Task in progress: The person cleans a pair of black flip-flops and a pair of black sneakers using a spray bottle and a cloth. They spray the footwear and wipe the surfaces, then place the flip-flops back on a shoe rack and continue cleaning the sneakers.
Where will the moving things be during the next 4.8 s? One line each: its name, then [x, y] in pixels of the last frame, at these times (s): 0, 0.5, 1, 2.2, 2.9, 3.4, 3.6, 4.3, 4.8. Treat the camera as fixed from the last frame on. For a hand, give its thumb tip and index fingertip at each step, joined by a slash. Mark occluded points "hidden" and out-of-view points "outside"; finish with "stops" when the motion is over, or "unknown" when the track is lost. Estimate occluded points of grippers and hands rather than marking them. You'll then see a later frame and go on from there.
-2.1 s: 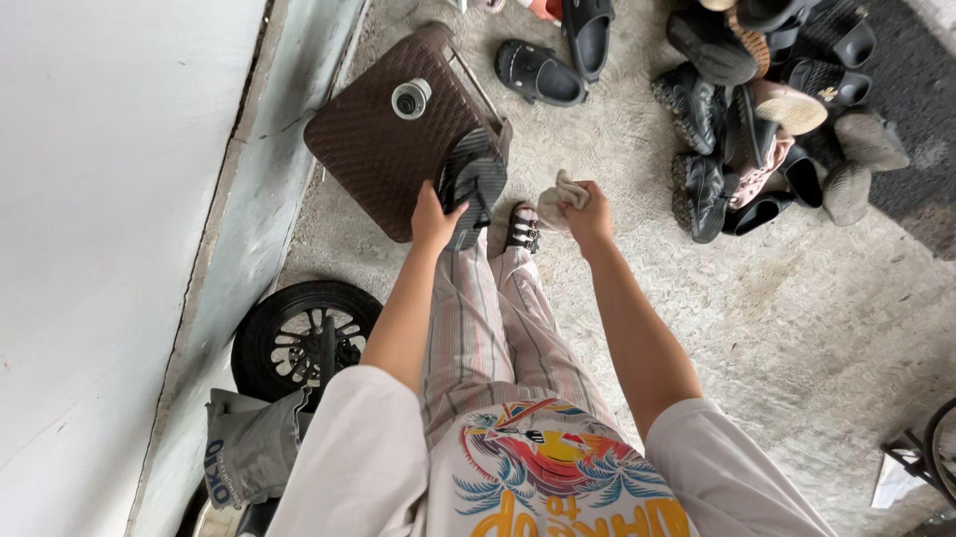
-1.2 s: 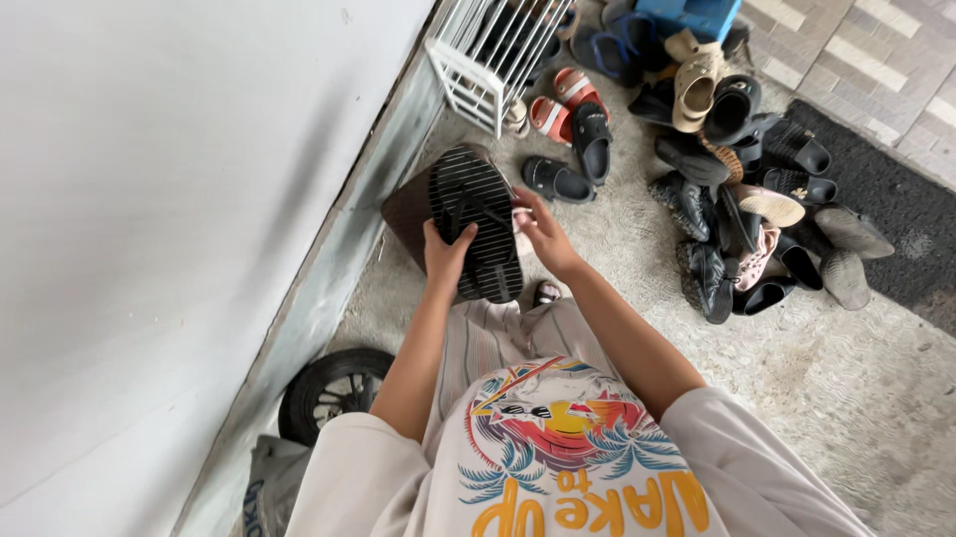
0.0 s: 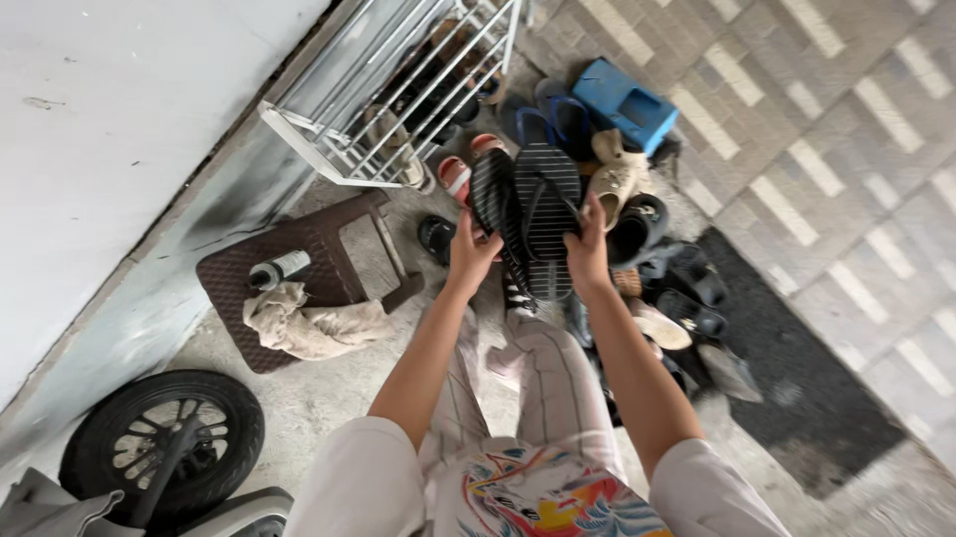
black striped flip-flop: [548, 212] [529, 150] [508, 126] [472, 142] [448, 131] [443, 122] [437, 116] [424, 112] [424, 112]
black striped flip-flop: [494, 201] [480, 172] [495, 170] [428, 132] [416, 124] stops
left hand: [498, 232]/[480, 207] [485, 175]/[462, 152] [483, 161]/[458, 145] [449, 176]/[441, 159] [439, 173]/[443, 160] [435, 170]/[439, 157] [436, 166]/[436, 153] [437, 165]/[437, 154] [469, 166]/[463, 167]
right hand: [562, 239]/[582, 191] [546, 141]/[547, 144] [538, 137]/[557, 125] [493, 155]/[491, 141] [468, 148]/[472, 127] [463, 137]/[464, 122] [454, 131]/[457, 121] [456, 150]/[452, 142] [500, 156]/[498, 124]

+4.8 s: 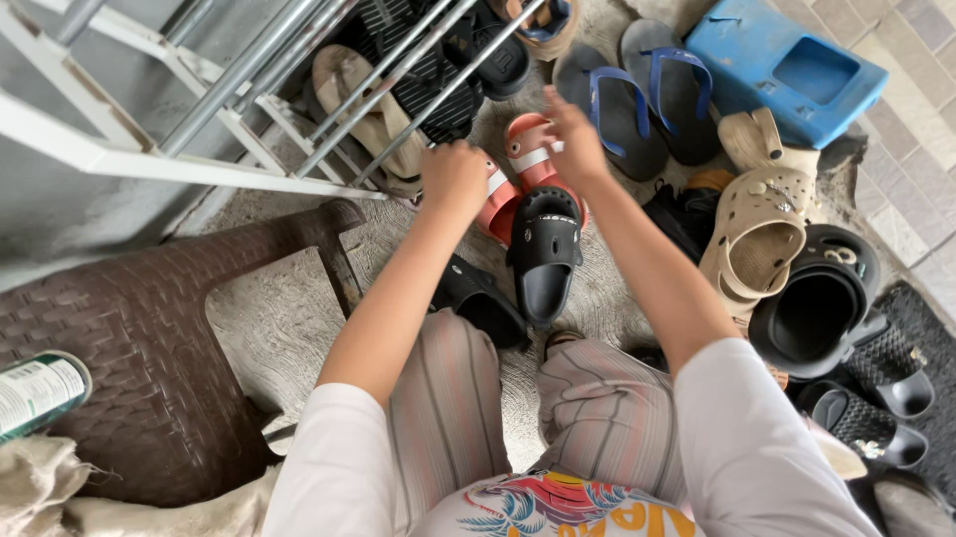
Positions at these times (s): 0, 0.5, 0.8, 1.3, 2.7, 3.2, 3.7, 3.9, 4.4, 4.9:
black sneaker: hidden [665, 272] [665, 272] [665, 272] [687, 334] [666, 344] [592, 412] [539, 500] outside outside
black sneaker: hidden [663, 404] [663, 404] [663, 404] [684, 392] [642, 408] [601, 429] [582, 497] outside outside
beige clog with charms: [759, 236] [759, 236] [703, 291] [646, 176] [518, 180] stops
black clog with charms: [814, 300] [814, 300] [754, 375] [707, 278] [564, 247] stops
left hand: [487, 164]/[477, 164] [684, 292]/[681, 260] [692, 341]/[685, 277] [611, 250]/[627, 206] [627, 299]/[640, 281] [632, 305]/[640, 285] [545, 408]/[527, 397] [515, 515]/[502, 479] outside outside
right hand: [547, 145]/[548, 86] [862, 306]/[812, 326] [744, 408]/[801, 426] [703, 341]/[738, 334] [688, 380]/[732, 381] [635, 405]/[668, 398] [579, 463]/[613, 443] outside/[610, 534] outside outside

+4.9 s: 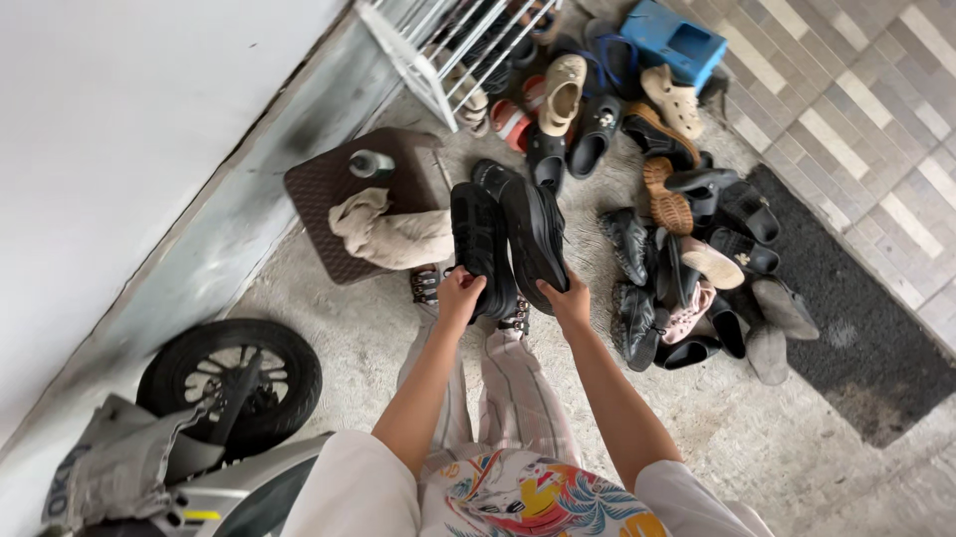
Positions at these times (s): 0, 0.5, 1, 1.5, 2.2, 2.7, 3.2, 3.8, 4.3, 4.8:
green spray bottle: [370, 164] [370, 164] [370, 164] [376, 141] [372, 145] [360, 245] [421, 296] [498, 345] [494, 391] [521, 374]
black sneaker: [480, 246] [319, 246] [278, 203] [288, 185] [293, 191] [288, 181] [369, 216] [454, 244] [462, 238] [497, 242]
black sneaker: [535, 239] [387, 227] [366, 185] [360, 205] stops
left hand: [482, 278]/[475, 277] [335, 280]/[328, 290] [308, 237]/[302, 245] [315, 230]/[296, 228] [301, 220]/[300, 229] [302, 227]/[292, 204] [356, 254]/[365, 202] [416, 272]/[433, 221] [445, 262]/[440, 209] [464, 266]/[453, 211]
right hand: [539, 285]/[557, 262] [408, 270]/[419, 232] [401, 235]/[372, 213] [376, 164]/[390, 121] [376, 151]/[395, 122] [355, 207]/[378, 165] [414, 248]/[452, 200] [503, 293]/[543, 261] [486, 347]/[518, 313] [512, 326]/[546, 289]

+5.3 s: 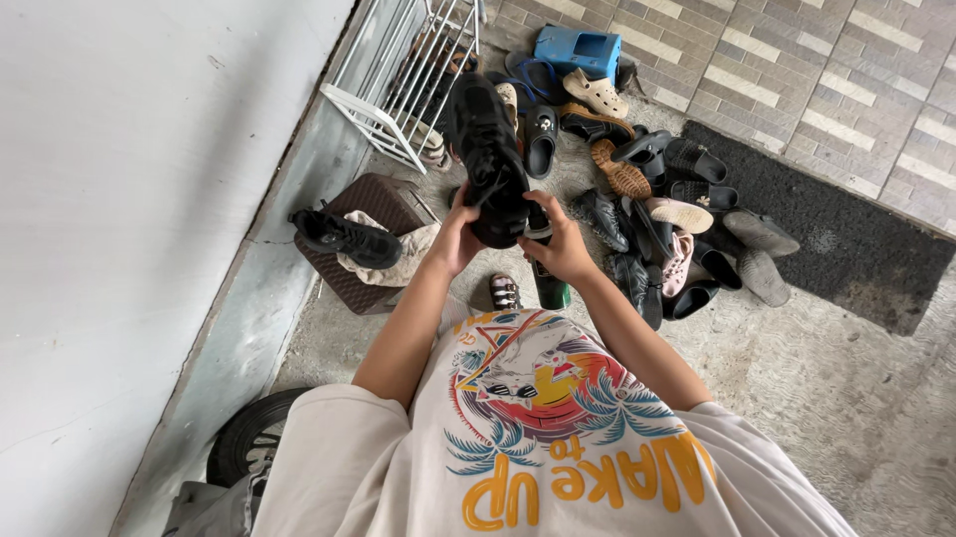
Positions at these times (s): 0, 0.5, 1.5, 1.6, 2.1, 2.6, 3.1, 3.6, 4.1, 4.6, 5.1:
green spray bottle: [548, 268] [578, 237] [559, 233] [559, 234] [578, 222] [568, 235] [538, 262] [593, 202] [597, 207] [588, 241] [589, 233]
black sneaker: [490, 161] [505, 175] [510, 183] [510, 185] [504, 182] [500, 177] [493, 154] [517, 195] [522, 220] [507, 183] [493, 187]
left hand: [475, 211]/[473, 184] [491, 242]/[471, 185] [491, 241]/[469, 185] [489, 243]/[467, 187] [483, 244]/[461, 187] [479, 230]/[463, 192] [481, 224]/[464, 186] [486, 211]/[436, 171] [501, 230]/[484, 190] [475, 217]/[461, 185] [471, 212]/[445, 194]
right hand: [521, 242]/[529, 195] [560, 194]/[586, 162] [539, 201]/[558, 169] [538, 194]/[560, 155] [567, 176]/[595, 140] [550, 194]/[576, 160] [505, 225]/[534, 176] [577, 224]/[585, 186] [574, 224]/[592, 189] [593, 170]/[579, 195] [607, 160]/[588, 188]

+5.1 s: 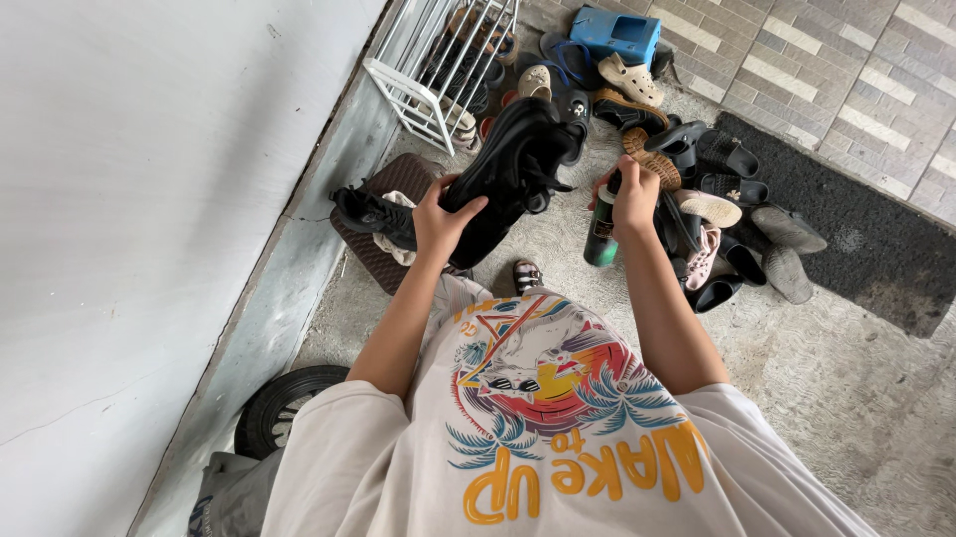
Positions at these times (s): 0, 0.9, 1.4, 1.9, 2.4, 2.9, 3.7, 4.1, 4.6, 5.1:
beige cloth: [397, 245] [397, 245] [397, 245] [397, 245] [397, 245] [397, 245] [346, 111] [352, 141] [309, 134] [177, 82]
green spray bottle: [603, 227] [590, 229] [605, 206] [512, 190] [413, 120] [393, 142] stops
black sneaker: [508, 176] [506, 182] [517, 188] [416, 174] [344, 155] [331, 167] [342, 180] [348, 192] [350, 193] [372, 172]
left hand: [485, 200]/[459, 181] [485, 201]/[477, 197] [501, 210]/[472, 196] [409, 198]/[378, 185] [342, 179]/[315, 177] [333, 185]/[313, 192] [332, 193]/[329, 197] [336, 203]/[332, 210] [341, 211]/[341, 212] [353, 188]/[341, 166]
right hand: [627, 153]/[605, 181] [593, 158]/[579, 189] [611, 135]/[595, 170] [507, 132]/[501, 163] [408, 117]/[407, 115] [395, 170]/[399, 129] [403, 207]/[392, 183] [428, 207]/[416, 208] [416, 191]/[411, 178] [397, 178]/[387, 139]

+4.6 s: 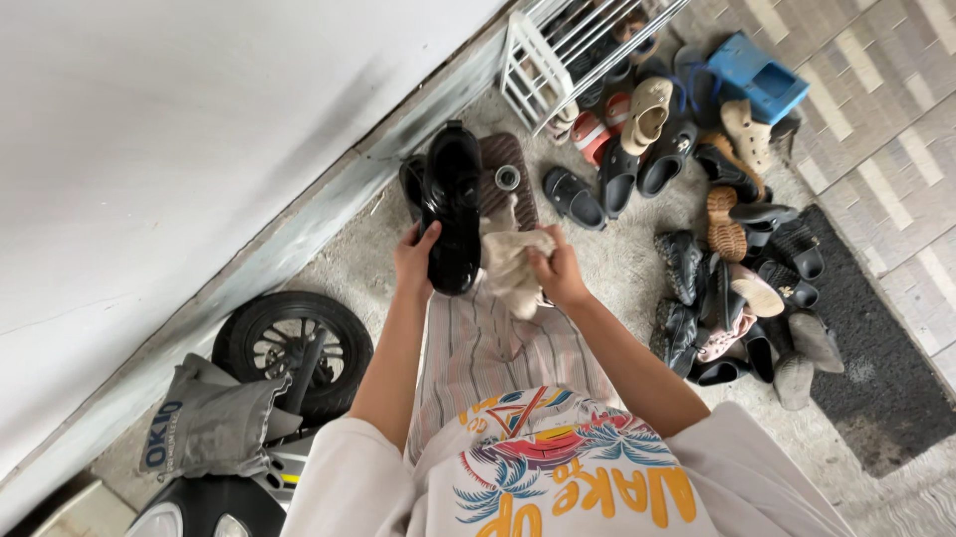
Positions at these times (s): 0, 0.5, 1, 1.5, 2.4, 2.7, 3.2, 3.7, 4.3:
beige cloth: [515, 265] [589, 481] outside hidden outside outside [712, 410] [780, 491] outside
black sneaker: [453, 206] [510, 237] [506, 263] [499, 214] [530, 158] [520, 134] [533, 157] [603, 161] [609, 172]
left hand: [436, 225]/[431, 217] [482, 250]/[476, 209] [485, 270]/[480, 235] [482, 233]/[471, 208] [514, 184]/[494, 161] [499, 164]/[485, 143] [503, 182]/[522, 167] [573, 186]/[565, 159] [586, 196]/[576, 160]
right hand: [531, 252]/[532, 234] [540, 267]/[558, 231] [591, 207]/[600, 169] [542, 248]/[540, 221] [581, 173]/[596, 128] [574, 236]/[573, 202] [699, 199]/[664, 157] [645, 187]/[679, 134] [622, 266]/[655, 226]

